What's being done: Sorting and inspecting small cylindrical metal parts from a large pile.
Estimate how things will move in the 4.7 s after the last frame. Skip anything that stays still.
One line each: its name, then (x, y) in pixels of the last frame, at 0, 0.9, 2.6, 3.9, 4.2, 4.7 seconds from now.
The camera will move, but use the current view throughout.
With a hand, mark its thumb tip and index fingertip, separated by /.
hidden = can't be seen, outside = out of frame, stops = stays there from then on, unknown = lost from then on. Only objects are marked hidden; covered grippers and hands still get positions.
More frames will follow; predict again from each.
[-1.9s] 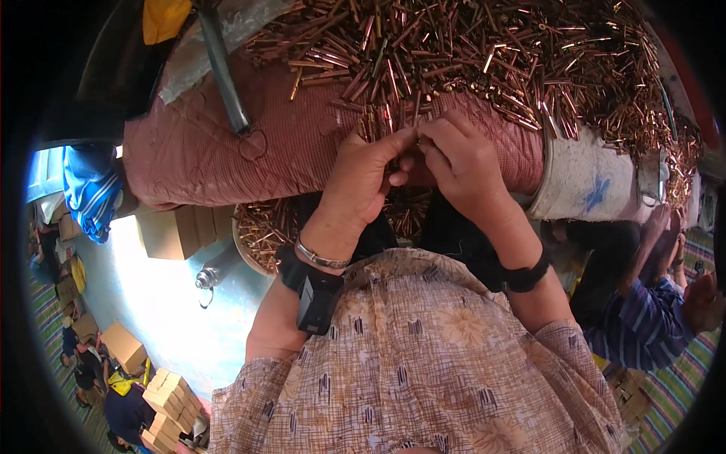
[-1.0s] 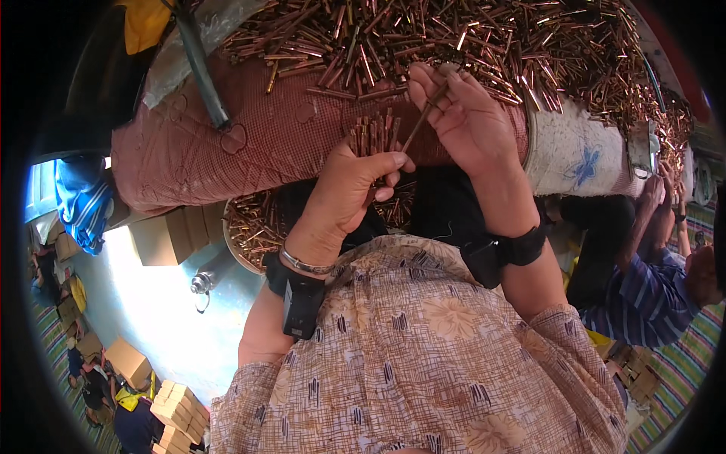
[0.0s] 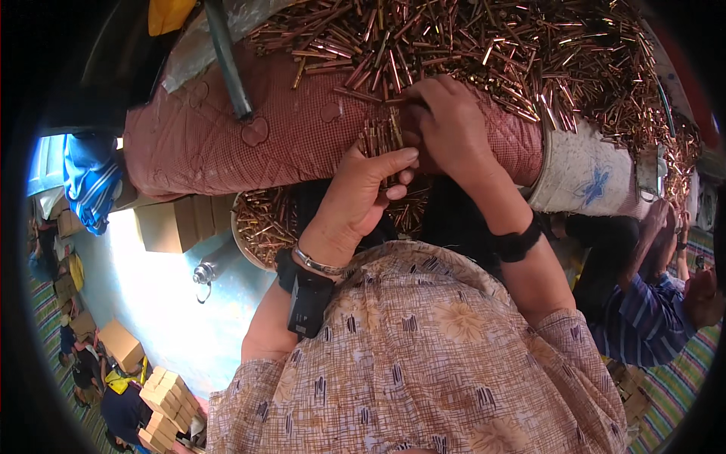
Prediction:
bundle of copper-colored metal rods: (382, 138) (395, 128) (404, 132) (417, 141) (420, 139) (418, 119)
left hand: (412, 155)/(410, 144) (423, 138)/(423, 133) (430, 144)/(432, 135) (443, 159)/(444, 156) (448, 151)/(449, 149) (444, 132)/(440, 127)
right hand: (423, 107)/(421, 95) (459, 85)/(462, 81) (444, 132)/(445, 131) (474, 114)/(464, 116) (457, 118)/(449, 125) (497, 73)/(496, 56)

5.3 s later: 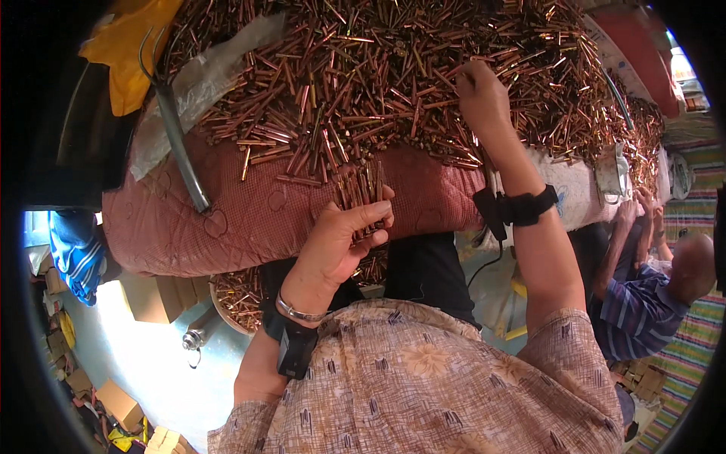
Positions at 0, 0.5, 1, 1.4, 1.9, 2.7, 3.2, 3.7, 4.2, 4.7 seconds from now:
copper-colored metal rod: hidden hidden hidden hidden (411, 108) (393, 172) (405, 178) stops
left hand: (384, 203)/(387, 191) (383, 201)/(383, 190) (382, 200)/(383, 192) (383, 198)/(383, 192) (380, 195)/(383, 185) (388, 197)/(392, 198) (393, 204)/(394, 200) (395, 208)/(394, 203) stops
right hand: (461, 76)/(466, 70) (435, 73)/(440, 67) (423, 67)/(424, 55) (417, 78)/(398, 64) (418, 82)/(419, 75) (424, 160)/(414, 155) (438, 127)/(431, 124) (442, 132)/(433, 127) (445, 128)/(437, 126) (429, 140)/(421, 140)

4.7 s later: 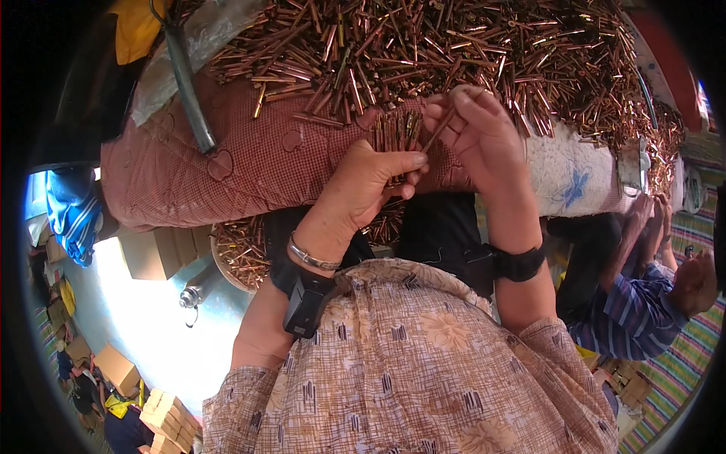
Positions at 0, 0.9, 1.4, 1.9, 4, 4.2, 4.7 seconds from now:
copper-colored metal rod: hidden (404, 76) (411, 96) (418, 119) hidden hidden hidden
left hand: (421, 155)/(422, 157) (412, 143)/(417, 146) (407, 136)/(415, 129) (415, 147)/(418, 143) (414, 154)/(418, 148) (421, 152)/(424, 150) (418, 153)/(422, 155)
right hand: (465, 92)/(456, 92) (421, 84)/(424, 73) (427, 140)/(433, 135) (428, 92)/(414, 76) (447, 120)/(444, 119) (447, 103)/(454, 95) (476, 107)/(473, 95)

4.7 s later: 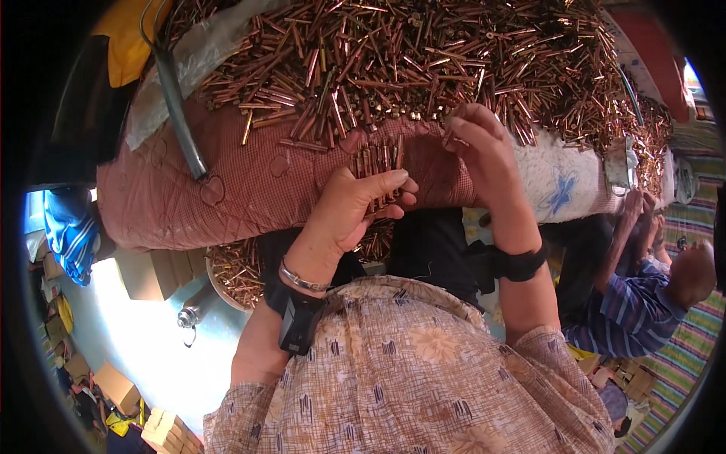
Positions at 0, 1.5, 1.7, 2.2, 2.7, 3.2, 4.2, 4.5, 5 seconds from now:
bundle of copper-colored metal rods: (378, 162) (372, 158) (373, 158) (372, 158) (365, 155) (374, 157) (374, 159) (375, 161) (383, 167)
copper-colored metal rod: hidden hidden hidden hidden (425, 78) (408, 151) (410, 152) (411, 156) (417, 164)
left hand: (399, 173)/(404, 174) (397, 171)/(399, 165) (397, 171)/(399, 165) (394, 170)/(396, 165) (394, 170)/(398, 165) (400, 171)/(403, 163) (401, 177)/(401, 171) (401, 180)/(403, 177) (406, 190)/(406, 182)
right hand: (456, 123)/(453, 111) (423, 38)/(439, 33) (433, 38)/(441, 34) (421, 36)/(432, 23) (443, 65)/(451, 55) (416, 139)/(415, 125) (442, 143)/(435, 135) (442, 117)/(440, 118) (421, 128)/(425, 123)

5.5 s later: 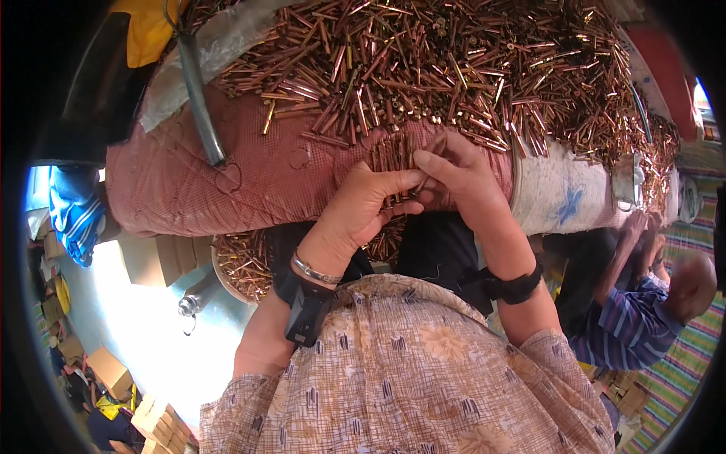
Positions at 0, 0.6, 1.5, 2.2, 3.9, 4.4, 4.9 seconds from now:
bundle of copper-colored metal rods: (391, 157) (392, 158) (394, 159) (391, 162) (391, 200) stops
copper-colored metal rod: hidden hidden hidden hidden (433, 195) (431, 196) (423, 206)
left hand: (419, 172)/(421, 161) (419, 174)/(414, 163) (420, 175)/(418, 167) (420, 178)/(417, 171) (415, 215)/(420, 216) (413, 221)/(417, 224) (410, 222)/(416, 221)
right hand: (423, 153)/(424, 160) (434, 103)/(433, 100) (412, 116)/(414, 106) (396, 41)/(404, 29) (485, 155)/(475, 147) unknown

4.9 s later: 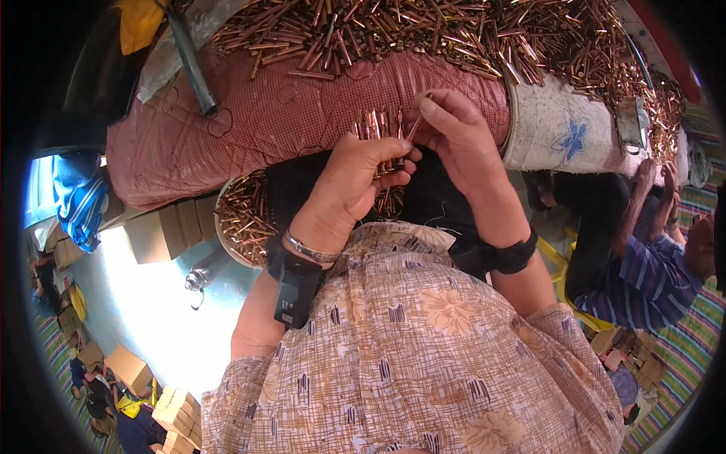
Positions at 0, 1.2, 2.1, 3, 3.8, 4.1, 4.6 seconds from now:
bundle of copper-colored metal rods: (380, 128) (376, 115) (369, 115) (366, 118) (363, 139) (364, 140) (364, 146)
copper-colored metal rod: hidden hidden (409, 104) (401, 111) (403, 136) (400, 140) (397, 148)
left hand: (403, 144)/(410, 145) (398, 125)/(409, 122) (399, 128)/(402, 126) (394, 132)/(396, 131) (391, 158)/(395, 157) (391, 158)/(392, 157) (388, 167)/(384, 162)
right hand: (429, 100)/(422, 101) (446, 59)/(448, 57) (422, 52)/(421, 51) (428, 78)/(422, 71) (429, 120)/(424, 110) (427, 123)/(424, 113) (419, 131)/(417, 123)

